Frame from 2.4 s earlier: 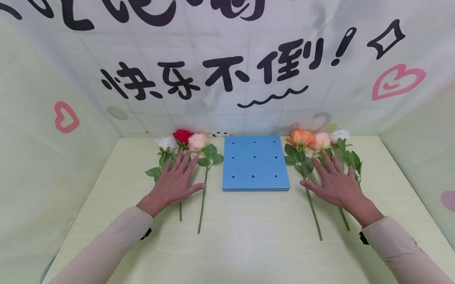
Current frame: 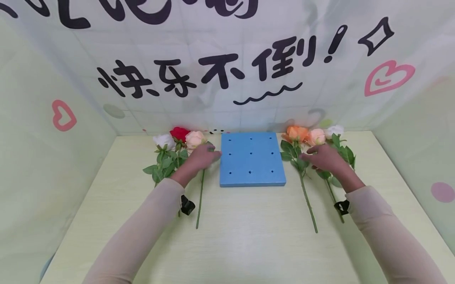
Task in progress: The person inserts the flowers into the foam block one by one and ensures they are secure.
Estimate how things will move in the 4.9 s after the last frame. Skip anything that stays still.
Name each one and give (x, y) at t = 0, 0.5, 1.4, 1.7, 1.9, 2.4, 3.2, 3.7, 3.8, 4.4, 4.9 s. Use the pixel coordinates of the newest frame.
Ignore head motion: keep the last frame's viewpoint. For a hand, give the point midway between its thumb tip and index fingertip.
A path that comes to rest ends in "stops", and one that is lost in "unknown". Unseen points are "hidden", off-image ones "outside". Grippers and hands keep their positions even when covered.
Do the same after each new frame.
orange rose: (297, 158) (297, 158) (296, 157) (297, 158) (297, 157) (297, 148) (307, 127) (310, 115) (312, 112) (323, 94) (314, 85)
left hand: (211, 149) (212, 155) (216, 165) stops
right hand: (294, 155) (291, 162) (290, 171) (289, 171) (289, 170) (289, 160) (293, 143) (297, 134) (298, 131) (304, 112) (294, 104)

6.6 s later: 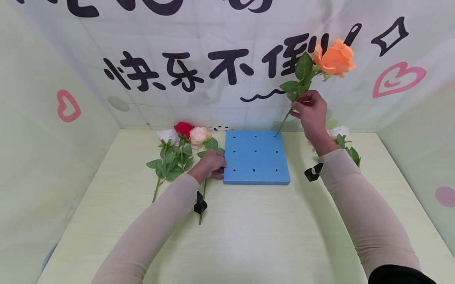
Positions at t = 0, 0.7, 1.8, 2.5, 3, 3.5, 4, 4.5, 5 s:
right hand: (287, 101) (286, 103) (300, 104) (317, 118) (318, 131) (317, 142) (315, 149) (314, 153) (315, 156)

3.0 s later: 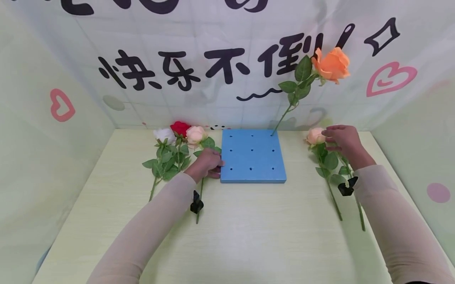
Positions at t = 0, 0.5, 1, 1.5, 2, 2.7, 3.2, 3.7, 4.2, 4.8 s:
pale pink rose: (324, 162) (324, 162) (324, 162) (324, 162) (323, 160) (324, 161) (321, 160) (320, 155) (322, 145) (326, 135)
right hand: (314, 130) (313, 141) (311, 148) (309, 152) (310, 155) (312, 159) (311, 156) (310, 150) (313, 139) (320, 130)

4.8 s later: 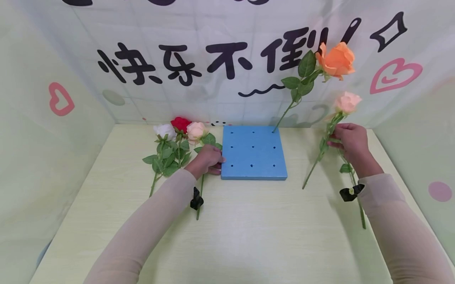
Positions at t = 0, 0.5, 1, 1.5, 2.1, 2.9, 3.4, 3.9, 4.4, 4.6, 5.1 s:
pale pink rose: (328, 133) (331, 128) (333, 122) (332, 116) (320, 111) (310, 109) (305, 109) (302, 108) (301, 106) stops
right hand: (323, 127) (329, 122) (331, 118) (329, 113) (316, 109) (304, 113) (298, 113) (297, 111) (294, 107) stops

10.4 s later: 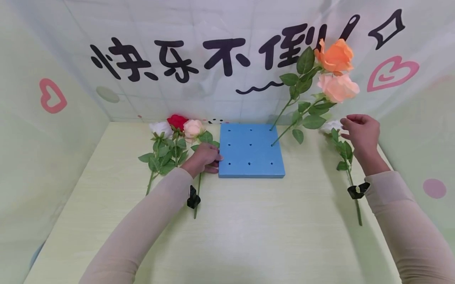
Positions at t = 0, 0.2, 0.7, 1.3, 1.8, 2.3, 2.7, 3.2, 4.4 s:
white rose: (345, 153) (345, 153) (345, 153) (345, 153) (345, 153) (344, 154) (345, 154) (353, 152) (359, 130)
right hand: (334, 118) (335, 124) (335, 133) (333, 144) (336, 149) (333, 154) (333, 157) (339, 152) (344, 129)

